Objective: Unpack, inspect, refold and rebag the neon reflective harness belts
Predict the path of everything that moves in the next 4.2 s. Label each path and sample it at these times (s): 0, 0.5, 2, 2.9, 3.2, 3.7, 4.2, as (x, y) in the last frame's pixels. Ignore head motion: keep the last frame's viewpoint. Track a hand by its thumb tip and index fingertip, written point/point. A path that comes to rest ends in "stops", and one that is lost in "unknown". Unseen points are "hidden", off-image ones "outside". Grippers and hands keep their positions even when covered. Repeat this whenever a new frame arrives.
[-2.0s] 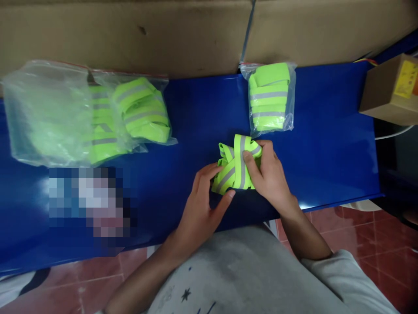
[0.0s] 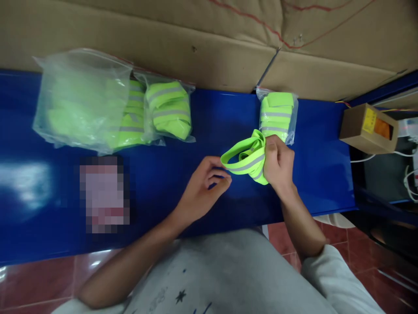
neon reflective harness belt: (251, 159) (245, 158) (241, 156) (246, 165) (249, 167) (257, 165) (260, 165)
clear zip bag: (82, 100) (82, 100) (82, 100) (82, 100) (82, 100) (94, 95) (210, 162)
left hand: (233, 177)/(225, 166) (229, 156)/(226, 156) (246, 169)/(233, 146) (247, 177)/(238, 160) (254, 181)/(239, 153) (132, 107)/(43, 47) (208, 176)/(234, 149)
right hand: (269, 140)/(263, 153) (255, 143)/(252, 149) (248, 150)/(246, 141) (235, 162)/(240, 153) (241, 159)/(245, 157) (253, 149)/(256, 148) (258, 146)/(256, 153)

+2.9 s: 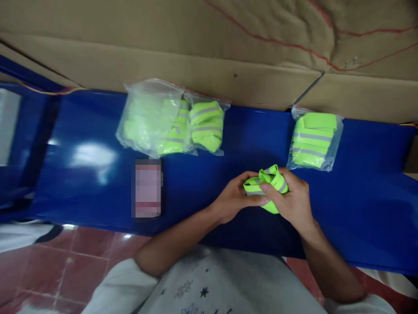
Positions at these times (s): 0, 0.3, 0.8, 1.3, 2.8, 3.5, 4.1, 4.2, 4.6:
neon reflective harness belt: (268, 186) (271, 189) (280, 186) (283, 189) (270, 200) (268, 200) (266, 195) (266, 193) (263, 200)
clear zip bag: (150, 117) (150, 117) (148, 110) (231, 178) (226, 190) (224, 190) (218, 187) (218, 184) (221, 186)
left hand: (268, 201)/(260, 179) (275, 207)/(263, 171) (173, 120)/(122, 74) (228, 190)/(259, 171) (267, 213)/(267, 174) (260, 203)/(271, 175) (260, 201)/(273, 173) (261, 196)/(264, 167) (258, 193)/(269, 181)
right hand: (257, 181)/(262, 171) (264, 178)/(268, 176) (278, 170)/(281, 167) (285, 170)/(280, 174) (270, 175)/(275, 189) (276, 173)/(269, 165) (274, 174)/(270, 170) (279, 173)/(280, 171) (281, 169)/(278, 171)

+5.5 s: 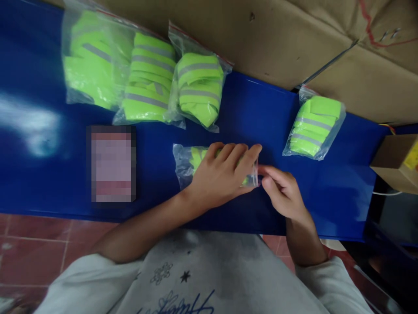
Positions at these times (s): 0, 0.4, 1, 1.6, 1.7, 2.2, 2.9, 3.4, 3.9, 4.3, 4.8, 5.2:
neon reflective harness belt: (206, 162) (196, 163) (223, 180) (224, 179) (225, 179) (227, 179) (232, 192) stops
clear zip bag: (212, 167) (209, 166) (228, 170) (228, 171) (229, 173) (231, 171) (235, 184) stops
left hand: (256, 176)/(257, 146) (257, 197)/(270, 153) unknown
right hand: (256, 181)/(247, 173) (242, 186)/(237, 183) (268, 166)/(270, 168) (266, 165)/(269, 168) (266, 165)/(269, 168) (268, 163)/(268, 159) (301, 148)/(296, 152) (272, 161)/(272, 162) (278, 160)/(272, 164) (262, 167)/(262, 161) (265, 165)/(266, 155) (265, 166)/(265, 166)

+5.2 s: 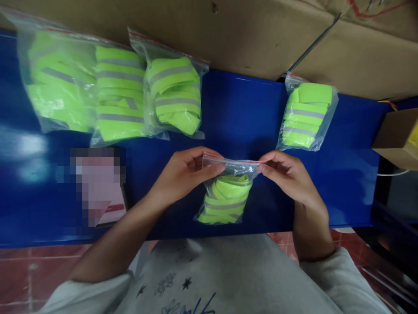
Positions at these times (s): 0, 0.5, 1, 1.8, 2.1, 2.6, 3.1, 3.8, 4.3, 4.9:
neon reflective harness belt: (226, 199) (225, 199) (224, 199) (224, 201) (225, 202) (225, 203) (225, 207) (223, 208) (220, 206) (219, 182)
clear zip bag: (227, 190) (226, 191) (225, 190) (224, 194) (225, 196) (225, 198) (225, 202) (224, 203) (220, 202) (219, 175)
left hand: (225, 166)/(223, 162) (223, 164)/(222, 163) (217, 159)/(222, 159) (228, 169)/(224, 168) (230, 171)/(227, 171) (233, 173)/(230, 172) (236, 176)/(235, 176) (235, 175)/(235, 176) (216, 179)/(229, 169) (185, 163)/(172, 105)
right hand: (257, 166)/(258, 166) (255, 167)/(255, 164) (256, 167)/(262, 168) (250, 169)/(251, 169) (248, 171)/(250, 171) (246, 174)/(245, 175) (242, 178)/(243, 178) (242, 177)/(241, 176) (251, 176)/(248, 174) (239, 180)/(239, 160)

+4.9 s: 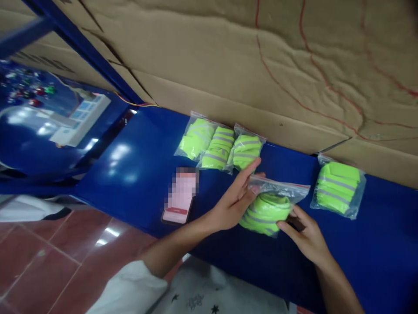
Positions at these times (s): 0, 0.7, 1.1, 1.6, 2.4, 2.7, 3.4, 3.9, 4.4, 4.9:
neon reflective harness belt: (265, 213) (274, 164) stops
clear zip bag: (269, 206) (276, 160) stops
bagged neon harness belt: (338, 187) (338, 187) (344, 182) (297, 214) (280, 211) (279, 210) (277, 210) (284, 209) (313, 195) (340, 185)
left hand: (257, 189)/(261, 160) (266, 218)/(288, 215) (269, 217)/(286, 213) (279, 210)/(274, 185) (273, 201)/(268, 186) (272, 200)/(267, 187) (274, 206)/(269, 202) (266, 185)/(270, 181) (267, 189)/(267, 187) (272, 199)/(271, 201)
right hand: (277, 219)/(278, 203) (331, 170)/(341, 153) (327, 184)/(351, 171) (341, 205)/(283, 191) (287, 219)/(278, 190) (283, 214)/(277, 192) (279, 220)/(277, 194) (295, 209)/(285, 190) (347, 190)/(310, 182) (365, 186)/(348, 186)

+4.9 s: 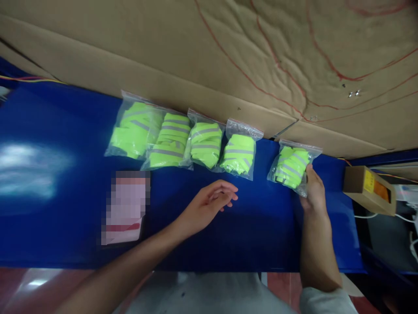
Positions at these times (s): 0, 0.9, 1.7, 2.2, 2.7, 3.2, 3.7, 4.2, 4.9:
bagged neon harness belt: (293, 166) (281, 165) stops
bagged neon harness belt: (205, 142) (205, 142) (204, 139) (236, 201) (240, 210) (240, 206) (246, 235) (239, 207) (248, 212)
left hand: (235, 192)/(236, 193) (224, 171)/(215, 140) (206, 155)/(192, 114) (222, 195)/(240, 199) (237, 197)/(250, 199) unknown
right hand: (308, 163)/(298, 165) (301, 172)/(302, 162) (244, 201)/(238, 186) (277, 191)/(264, 175) (262, 187)/(252, 186) (258, 193)/(248, 179) unknown

